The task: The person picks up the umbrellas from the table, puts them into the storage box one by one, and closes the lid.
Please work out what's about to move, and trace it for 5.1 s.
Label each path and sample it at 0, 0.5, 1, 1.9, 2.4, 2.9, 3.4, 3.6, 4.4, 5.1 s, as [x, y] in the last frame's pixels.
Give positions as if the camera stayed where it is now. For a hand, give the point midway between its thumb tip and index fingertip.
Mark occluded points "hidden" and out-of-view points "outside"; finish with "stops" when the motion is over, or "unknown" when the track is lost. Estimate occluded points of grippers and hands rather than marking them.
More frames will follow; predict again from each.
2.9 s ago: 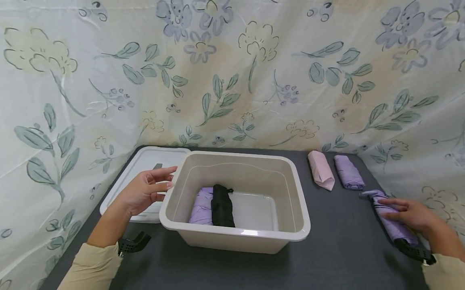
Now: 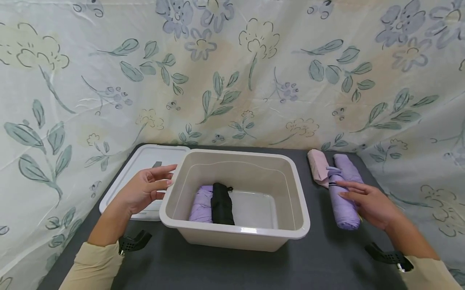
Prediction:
purple folded umbrella with strap and yellow tag: [342, 201] [339, 187] [328, 177] [289, 168] [261, 171] [250, 170] [237, 177] [235, 187] [229, 200] [231, 205]
right hand: [339, 188] [338, 175] [328, 166] [285, 156] [258, 160] [245, 160] [231, 167] [227, 175] [221, 192] [223, 199]

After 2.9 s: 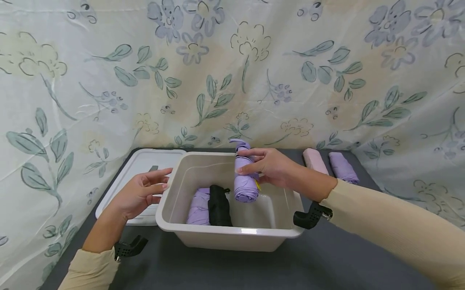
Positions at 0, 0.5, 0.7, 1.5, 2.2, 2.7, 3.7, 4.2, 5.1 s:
purple folded umbrella with strap and yellow tag: [245, 172] [232, 180] [230, 190] [225, 203] [228, 208] [240, 208] stops
right hand: [239, 162] [226, 170] [222, 178] [216, 194] [219, 201] [225, 192] [252, 161] [270, 159] [310, 143]

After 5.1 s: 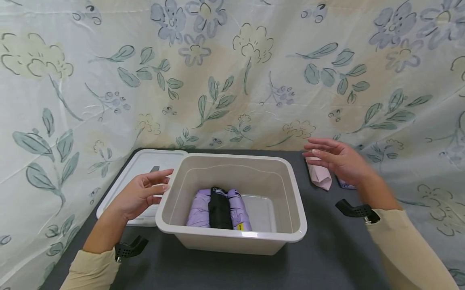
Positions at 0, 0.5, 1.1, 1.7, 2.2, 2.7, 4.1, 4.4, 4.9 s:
plain purple folded umbrella: [347, 182] [347, 182] [347, 182] [347, 182] [347, 182] [339, 173] stops
right hand: [312, 147] [337, 146] [349, 154] [352, 161] [348, 164] [346, 167] stops

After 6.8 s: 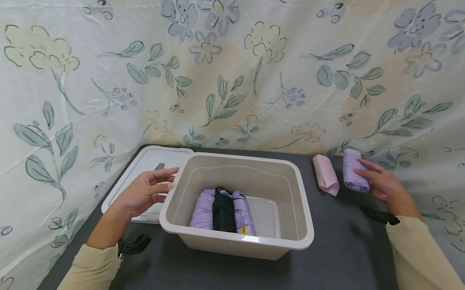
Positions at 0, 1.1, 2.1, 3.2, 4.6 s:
plain purple folded umbrella: hidden [343, 166] [314, 165] [270, 182] [251, 204]

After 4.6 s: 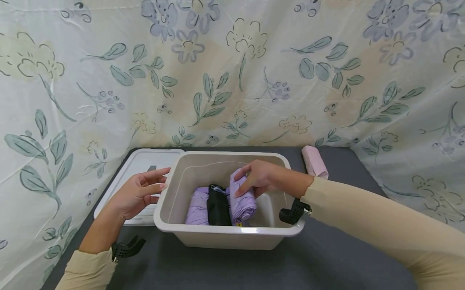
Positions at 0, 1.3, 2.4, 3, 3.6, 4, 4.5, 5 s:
plain purple folded umbrella: [242, 197] [260, 206] stops
right hand: [236, 190] [242, 190] [265, 164] [293, 148] [318, 144] [326, 147] [324, 154] [316, 159]

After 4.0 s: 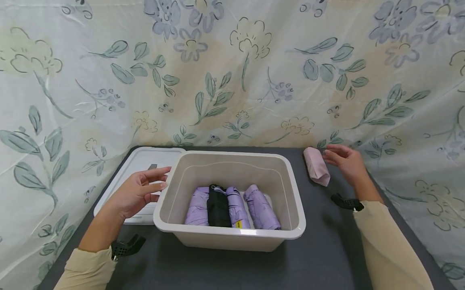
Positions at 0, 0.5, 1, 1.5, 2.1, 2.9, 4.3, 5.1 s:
right hand: [328, 149] [326, 155] [318, 161] [315, 161] stops

